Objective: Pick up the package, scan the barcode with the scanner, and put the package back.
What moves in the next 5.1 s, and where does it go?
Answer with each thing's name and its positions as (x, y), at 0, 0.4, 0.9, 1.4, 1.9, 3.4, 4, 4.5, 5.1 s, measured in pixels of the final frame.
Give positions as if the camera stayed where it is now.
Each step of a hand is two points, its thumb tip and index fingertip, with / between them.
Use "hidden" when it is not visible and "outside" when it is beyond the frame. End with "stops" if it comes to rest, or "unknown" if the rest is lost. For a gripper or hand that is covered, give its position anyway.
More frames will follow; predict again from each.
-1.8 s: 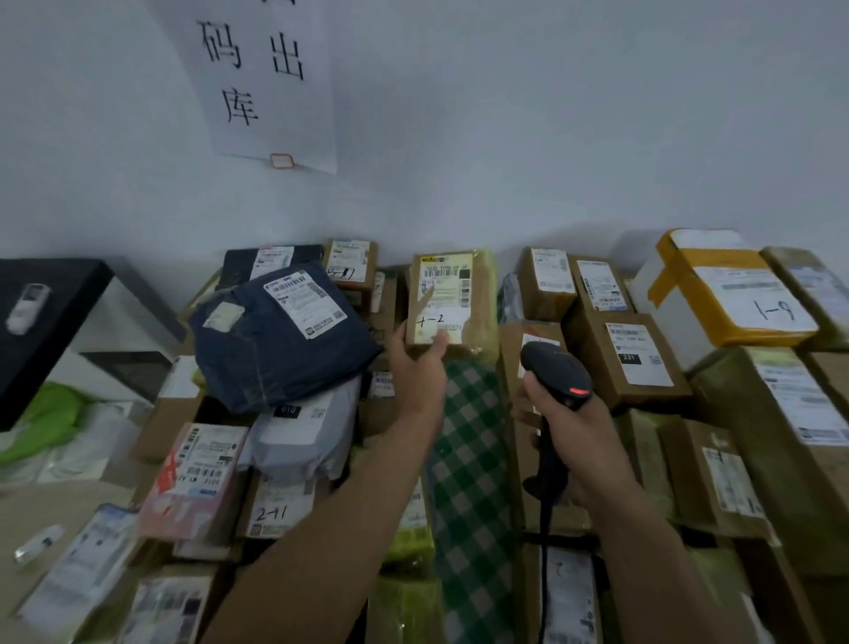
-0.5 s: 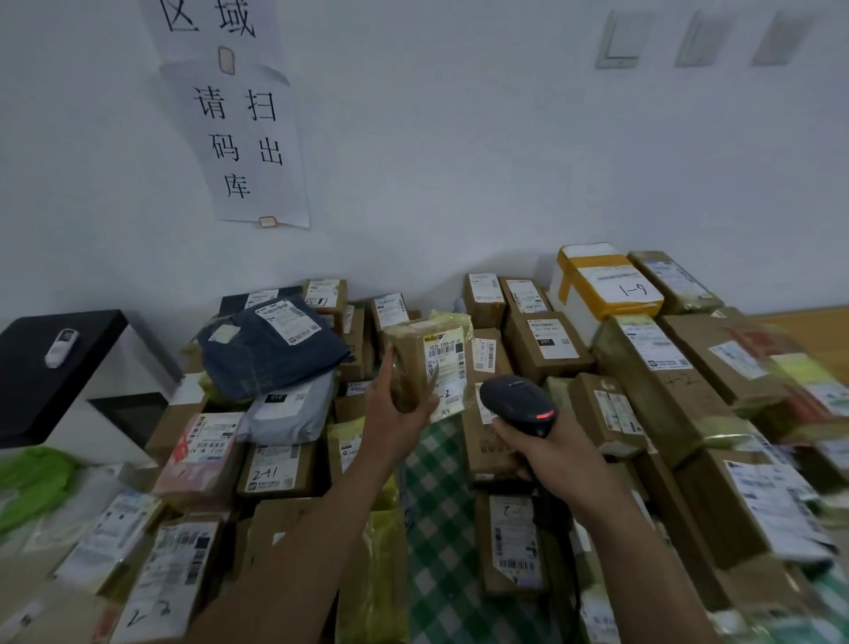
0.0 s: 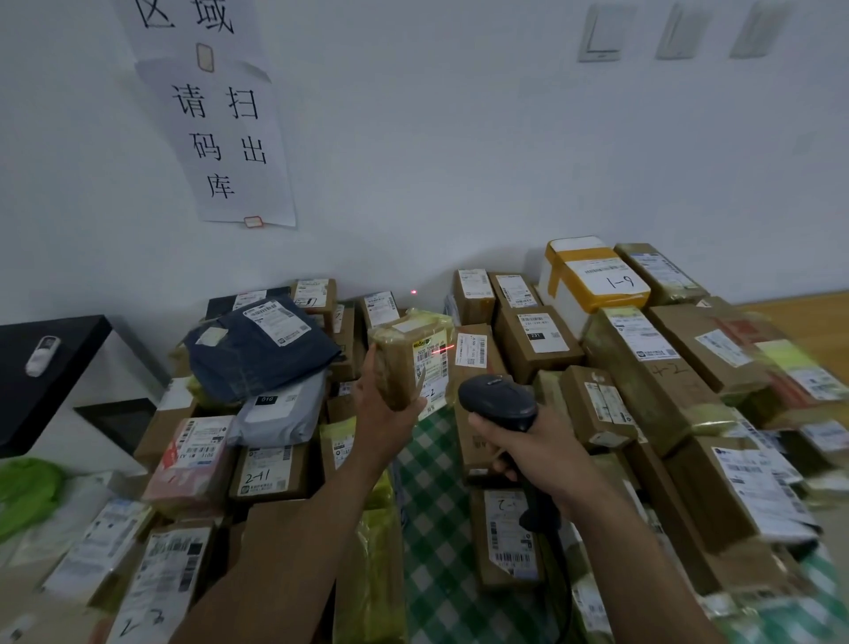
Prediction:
black handheld barcode scanner: (499, 402) (508, 400) (562, 454) (543, 468) (452, 375) (472, 362) (487, 351) (526, 380) (509, 423)
taped cardboard box marked 1-2: (415, 361) (424, 374) (514, 515) (511, 520) stops
small cardboard box with white and blue label: (381, 309) (381, 309) (381, 309) (381, 309) (381, 309) (384, 314) (432, 371) (472, 421) (431, 406)
left hand: (427, 402)/(374, 346) (434, 407)/(383, 348) (498, 538)/(474, 474) (494, 536)/(495, 496) (415, 371)/(399, 354) (408, 323)/(380, 310) (463, 402)/(411, 358) (455, 437)/(423, 388) (438, 426)/(396, 369)
right hand: (473, 419)/(476, 422) (482, 410)/(486, 399) (531, 464)/(536, 454) (516, 473)/(523, 464) (432, 382)/(434, 370) (456, 365)/(460, 364) (457, 352)/(474, 342) (491, 405)/(501, 383) (486, 438)/(487, 431)

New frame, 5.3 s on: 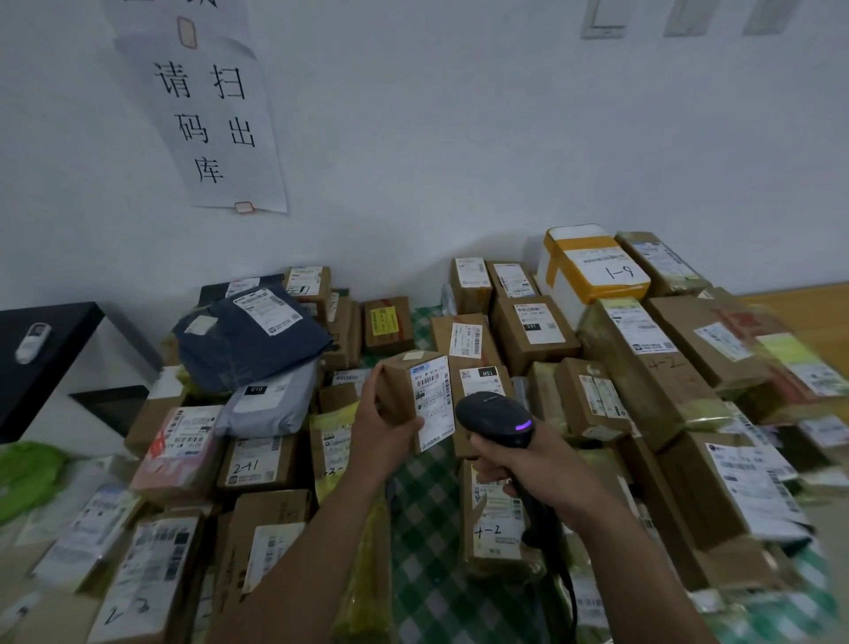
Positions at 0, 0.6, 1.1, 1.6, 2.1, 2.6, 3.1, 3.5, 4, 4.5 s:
black handheld barcode scanner: (495, 420) (530, 449) (527, 498) (530, 522) (491, 483) (426, 361) (433, 348) (436, 350) (436, 345) (419, 331)
small cardboard box with white and blue label: (418, 401) (467, 522) outside (499, 635) (522, 635) stops
cardboard box with yellow label and red stripe: (387, 323) (387, 323) (387, 323) (387, 323) (387, 323) (387, 323) (387, 323) (386, 317) (402, 323) (391, 300)
left hand: (423, 421)/(382, 364) (461, 552)/(419, 458) outside/(460, 570) outside/(464, 590) (446, 547)/(454, 543) (388, 356)/(379, 336) (405, 344)/(397, 335) (407, 331)/(376, 315) (412, 349)/(373, 341) (376, 316)/(363, 285)
right hand: (472, 435)/(473, 424) (504, 461)/(509, 445) (503, 517)/(509, 502) (507, 542)/(510, 521) (467, 499)/(467, 477) (405, 369)/(409, 354) (416, 351)/(423, 343) (421, 354)/(428, 344) (422, 350)/(428, 341) (399, 339)/(403, 333)

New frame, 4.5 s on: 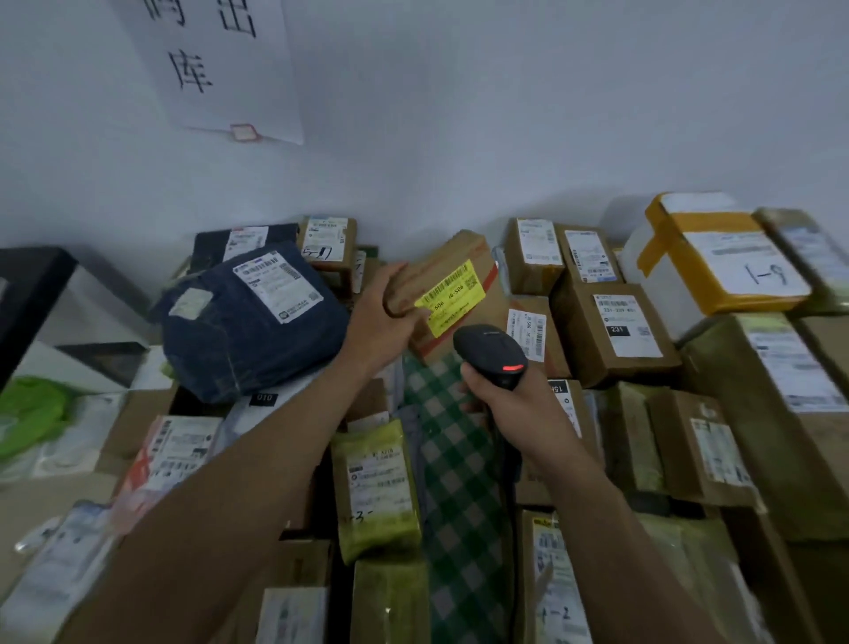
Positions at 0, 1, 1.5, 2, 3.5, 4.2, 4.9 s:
black handheld barcode scanner: (491, 356) (499, 420) (558, 416) (571, 417) outside outside outside
cardboard box with yellow label and red stripe: (447, 295) (428, 328) (478, 304) (542, 318) stops
olive tape-wrapped box marked 2-3: (390, 601) (390, 601) (390, 601) (390, 601) (437, 641) outside (459, 560)
left hand: (423, 312)/(407, 266) (398, 293)/(400, 270) (446, 304)/(429, 290) (519, 335)/(504, 320) outside outside outside/(415, 620)
right hand: (463, 367)/(467, 354) (464, 439)/(466, 425) (522, 427)/(527, 408) (540, 427)/(546, 426) outside outside outside

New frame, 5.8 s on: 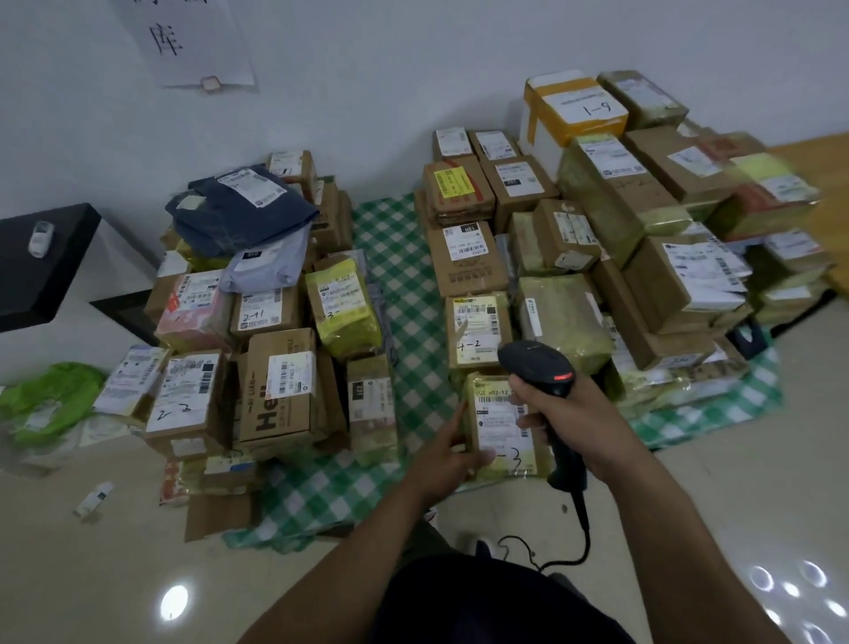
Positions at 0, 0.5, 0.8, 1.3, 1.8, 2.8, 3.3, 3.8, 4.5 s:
black handheld barcode scanner: (536, 368) (522, 387) (530, 387) (502, 380) (391, 300) (375, 250) (367, 206) (367, 224) (375, 226)
bright yellow wrapped package: (342, 304) (342, 304) (342, 304) (342, 304) (342, 304) (349, 263) (329, 225) (326, 199) (332, 201)
left hand: (496, 453)/(476, 395) (501, 445)/(489, 417) (491, 439)/(471, 416) (486, 421)/(458, 397) (352, 327)/(336, 310) (354, 275)/(341, 261) (355, 260)/(321, 229) (350, 230)/(297, 200) (355, 235)/(299, 198)
right hand: (511, 377)/(515, 368) (496, 397)/(501, 388) (505, 397)/(509, 390) (479, 391)/(484, 381) (369, 313)/(372, 297) (352, 255)/(363, 240) (341, 216)/(358, 198) (342, 237)/(355, 224) (350, 237)/(361, 232)

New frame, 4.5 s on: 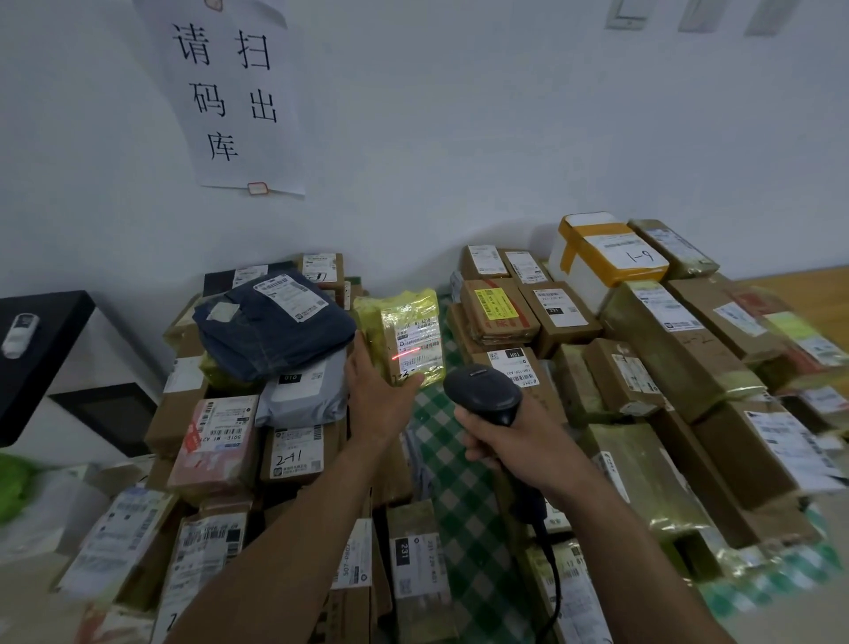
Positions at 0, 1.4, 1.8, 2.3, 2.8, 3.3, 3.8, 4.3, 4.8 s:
black handheld barcode scanner: (483, 394) (475, 403) (477, 405) (487, 391) (474, 392) (481, 384) (464, 390) (461, 382) (474, 317)
bright yellow wrapped package: (403, 339) (531, 357) stops
long narrow cardboard box: (393, 467) (372, 404) (385, 399) (429, 384) (424, 384) (395, 331) (375, 336) (377, 326) (418, 298)
left hand: (425, 376)/(363, 329) (401, 447)/(384, 412) (412, 434)/(373, 399) (434, 421)/(411, 387) (432, 417)/(408, 373) (391, 336)/(398, 301) (372, 334)/(384, 306) (374, 325)/(384, 297) (422, 319)/(405, 308)
right hand: (457, 408)/(461, 395) (453, 413)/(459, 394) (454, 413)/(459, 398) (465, 393)/(474, 377) (451, 405)/(460, 379) (454, 402)/(465, 382) (439, 407)/(449, 401) (435, 401)/(445, 384) (453, 334)/(460, 323)

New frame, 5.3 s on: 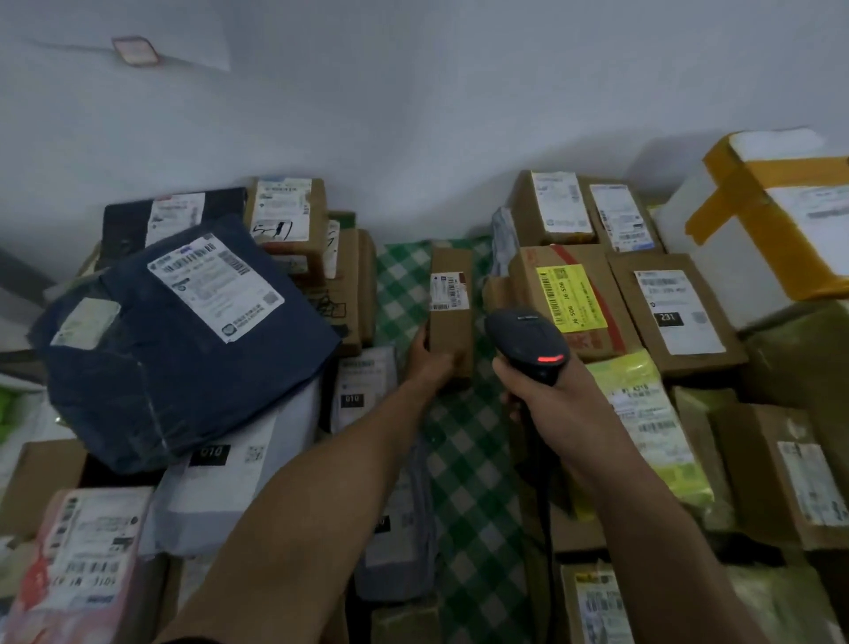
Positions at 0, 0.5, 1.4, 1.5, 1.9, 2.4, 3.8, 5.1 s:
black handheld barcode scanner: (527, 345) (514, 340) (498, 402) (500, 403) (520, 421) (554, 552) outside (538, 317)
long narrow cardboard box: (451, 311) (473, 270) (463, 305) stops
small gray mailer with 010 label: (362, 386) (362, 386) (389, 383) (397, 379) (426, 412) (414, 533) (394, 430) (481, 243)
left hand: (460, 345)/(436, 321) (472, 323)/(464, 311) (411, 421)/(356, 374) (423, 416)/(361, 372) (482, 470)/(403, 410) (401, 604)/(343, 505) (391, 484)/(355, 411) (453, 309)/(442, 296)
right hand: (497, 360)/(506, 340) (488, 349)/(498, 338) (465, 422)/(473, 401) (469, 420)/(478, 396) (470, 436)/(504, 398) (460, 594)/(503, 519) outside/(458, 621) (506, 330)/(508, 310)

